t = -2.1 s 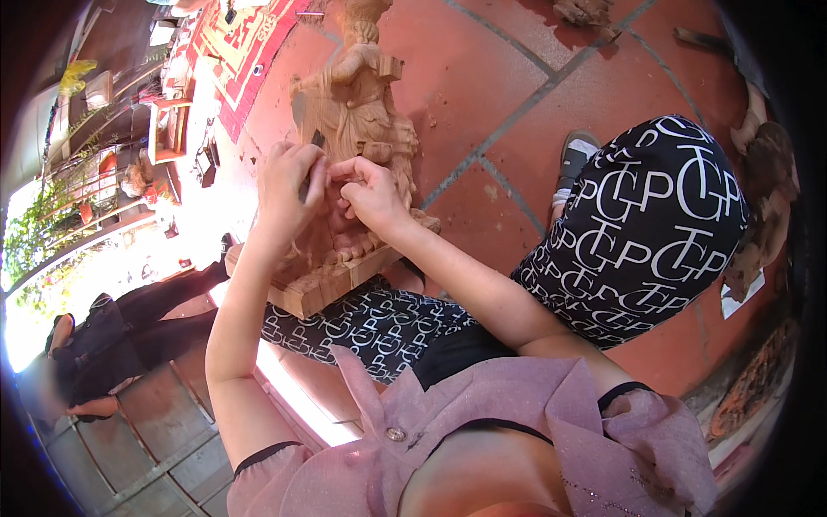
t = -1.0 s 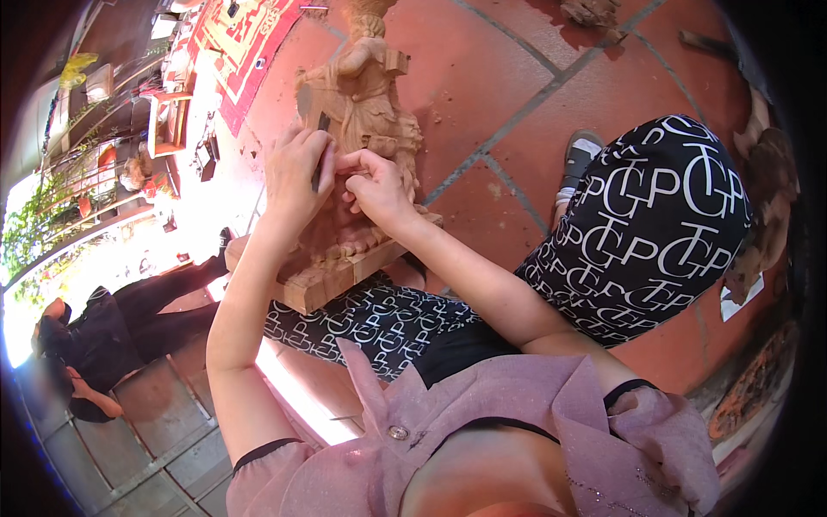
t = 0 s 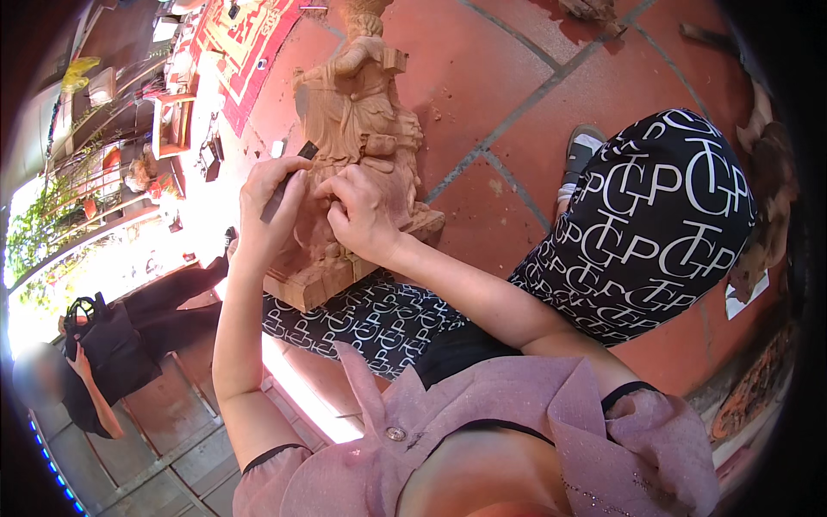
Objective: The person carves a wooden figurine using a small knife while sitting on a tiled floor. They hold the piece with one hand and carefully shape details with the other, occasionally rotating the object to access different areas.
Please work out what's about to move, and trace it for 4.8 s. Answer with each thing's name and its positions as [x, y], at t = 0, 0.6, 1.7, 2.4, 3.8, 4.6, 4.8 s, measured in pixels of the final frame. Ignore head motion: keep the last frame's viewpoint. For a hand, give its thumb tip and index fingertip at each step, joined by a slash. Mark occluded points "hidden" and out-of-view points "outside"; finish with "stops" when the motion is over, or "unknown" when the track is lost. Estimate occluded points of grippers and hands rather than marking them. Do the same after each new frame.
carved wooden figurine: [355, 140] [355, 141] [357, 140] [332, 147] [342, 173] [336, 168] [334, 167]
small flat metal carving knife: [288, 184] [299, 174] [304, 183] [354, 186] [385, 134] [379, 153] [377, 146]
left hand: [298, 176]/[302, 163] [310, 169]/[315, 163] [312, 170]/[315, 167] [342, 201]/[337, 171] [292, 179]/[301, 172] unknown
right hand: [339, 200]/[325, 194] [338, 199]/[325, 194] [337, 201]/[328, 191] [341, 180]/[334, 165] [354, 128]/[347, 118] [350, 142]/[342, 135] [352, 143]/[346, 137]

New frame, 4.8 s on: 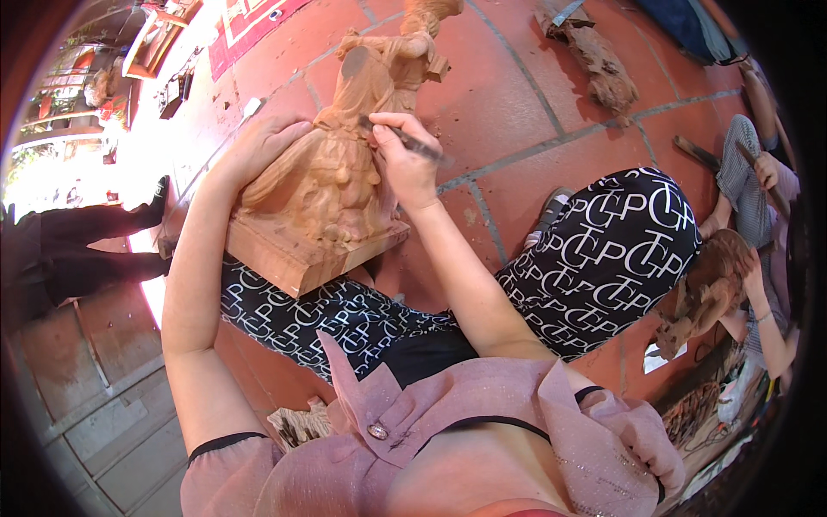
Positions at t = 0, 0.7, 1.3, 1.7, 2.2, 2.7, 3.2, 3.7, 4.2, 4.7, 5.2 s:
small flat metal carving knife: [402, 138] [412, 131] [423, 132] [408, 129] [425, 123] [415, 123] [405, 130] [412, 125] [401, 142] [402, 136] [429, 120]
right hand: [380, 126]/[378, 118] [393, 119]/[392, 106] [398, 122]/[394, 107] [391, 124]/[393, 105] [401, 115]/[397, 100] [395, 116]/[394, 101] [389, 120]/[384, 112] [392, 118]/[391, 103] [385, 131]/[384, 119] [385, 129]/[384, 115] [410, 111]/[406, 101]

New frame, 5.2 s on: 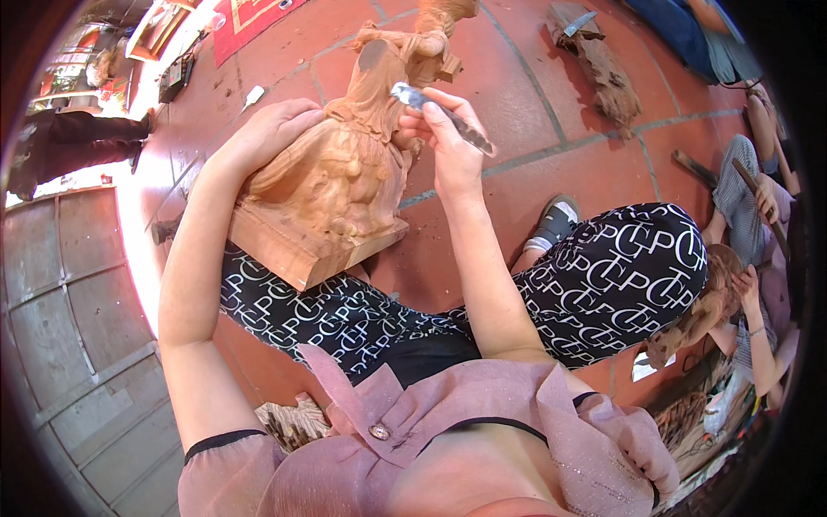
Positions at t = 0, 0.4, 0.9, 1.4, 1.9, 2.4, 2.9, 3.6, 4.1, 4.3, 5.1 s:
small flat metal carving knife: [443, 118] [431, 130] [420, 131] [415, 134] [408, 141] [419, 133] [404, 139] [411, 136] [390, 145] [383, 149] [451, 112]
left hand: [315, 115]/[315, 117] [322, 116]/[322, 118] [331, 118]/[326, 117] [336, 113]/[331, 113] [334, 114]/[330, 113] [334, 113]/[331, 114] [333, 113]/[329, 113] [333, 114]/[328, 115] [333, 114]/[329, 114] [334, 113]/[329, 113] [316, 116]/[317, 119]
right hand: [425, 107]/[420, 97] [409, 118]/[410, 105] [408, 122]/[406, 105] [404, 124]/[401, 107] [395, 129]/[393, 115] [400, 124]/[396, 111] [390, 128]/[384, 114] [390, 130]/[384, 115] [378, 134]/[374, 114] [378, 135]/[370, 114] [436, 104]/[426, 91]

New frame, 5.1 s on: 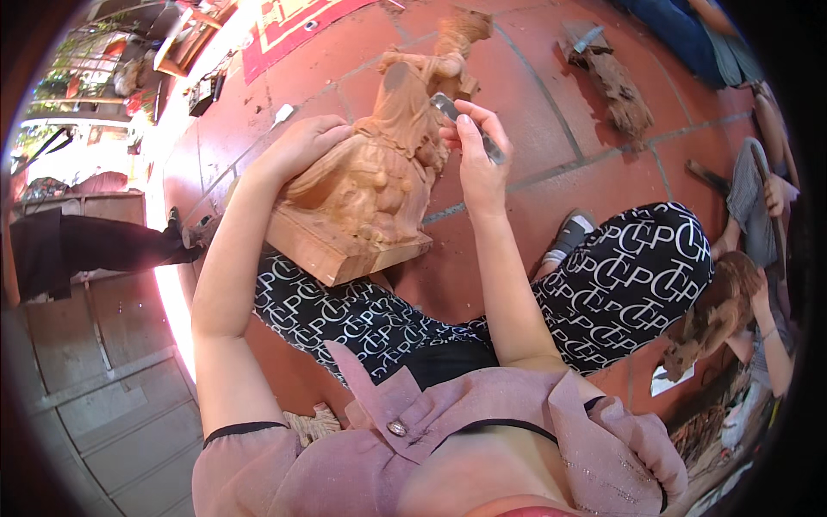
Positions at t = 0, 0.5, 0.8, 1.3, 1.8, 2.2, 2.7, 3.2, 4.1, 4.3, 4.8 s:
carved wooden figurine: [384, 149] [382, 146] [374, 147] [372, 155] [371, 153] [371, 152] [373, 150] [372, 152] [368, 151] [358, 150] [358, 150]
small flat metal carving knife: [469, 129] [436, 148] [428, 152] [427, 156] [406, 161] [396, 167] [410, 154] [396, 157] [412, 153] [432, 144] [463, 135]
left hand: [346, 132]/[346, 135] [346, 133]/[346, 135] [346, 136]/[346, 139] [358, 133]/[353, 133] [359, 132]/[355, 132] [360, 132]/[355, 132] [360, 131]/[355, 130] [360, 130]/[356, 130] [354, 129]/[351, 123] [358, 116]/[358, 86] [429, 145]/[449, 106]
right hand: [455, 122]/[446, 110] [435, 144]/[427, 136] [428, 146]/[421, 138] [418, 150]/[407, 137] [407, 151]/[396, 141] [393, 160]/[381, 145] [400, 154]/[396, 125] [390, 160]/[385, 134] [403, 150]/[393, 134] [421, 136]/[414, 123] [434, 127]/[437, 119]

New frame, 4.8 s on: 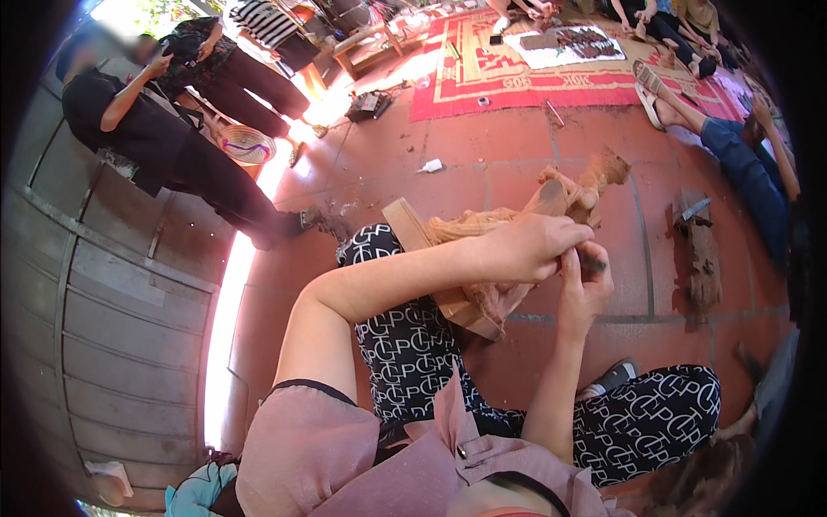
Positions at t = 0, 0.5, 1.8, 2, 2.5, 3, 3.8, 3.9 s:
carved wooden figurine: [514, 233] [509, 242] [523, 250] [516, 253] stops
small flat metal carving knife: [585, 261] [507, 213] [533, 234] [530, 227] [529, 228] [535, 223] [528, 221] [529, 222]
left hand: [560, 258]/[585, 235] [516, 224]/[516, 224] [532, 232]/[536, 226] [533, 232]/[537, 225] [531, 234]/[532, 226] [541, 232]/[542, 226] [533, 230]/[534, 224] [535, 229]/[537, 223]
right hand: [569, 246]/[573, 241] [544, 267]/[553, 259] [535, 250]/[553, 225] [523, 246]/[546, 218] [517, 250]/[545, 214] stops

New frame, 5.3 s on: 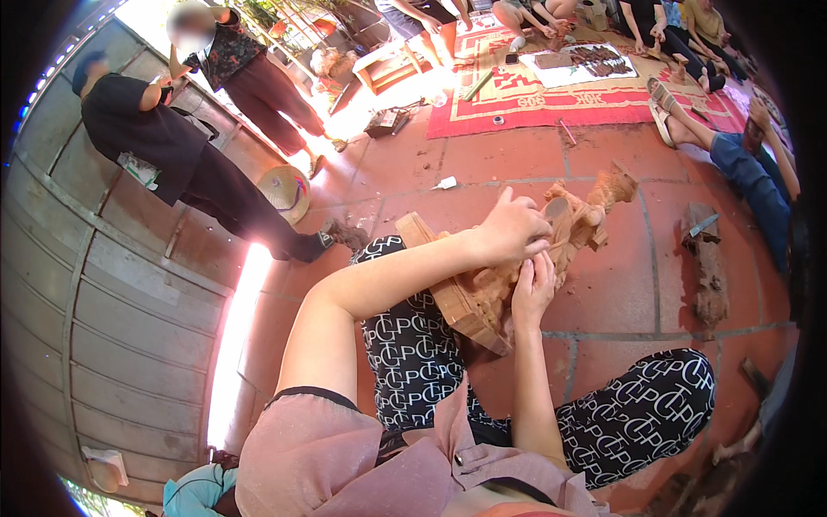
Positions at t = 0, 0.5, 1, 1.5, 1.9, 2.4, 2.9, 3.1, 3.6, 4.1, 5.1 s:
carved wooden figurine: [514, 265] [516, 263] [516, 262] [515, 262] [515, 261] [516, 262] [514, 262] [511, 261] [509, 261] [522, 255] [532, 253]
small flat metal carving knife: [536, 240] [528, 236] [533, 239] [533, 237] [534, 233] [536, 237] [528, 237] [525, 236] [529, 235] [495, 225] [525, 244]
left hand: [541, 247]/[544, 237] [536, 247]/[534, 236] [545, 252]/[538, 237] [545, 251]/[537, 241] [542, 244]/[538, 238] [544, 245]/[542, 237] [537, 244]/[536, 238] [534, 242]/[534, 236] [541, 243]/[542, 236] [509, 231]/[510, 226] [536, 243]/[534, 238]
right hand: [528, 262]/[535, 245] [529, 262]/[533, 245] [529, 264]/[534, 250] [528, 264]/[533, 249] [529, 262]/[533, 247] [529, 262]/[532, 248] [528, 262]/[531, 248] [529, 261]/[532, 248] [528, 261]/[531, 247] [525, 262]/[530, 249] [505, 261]/[547, 233]

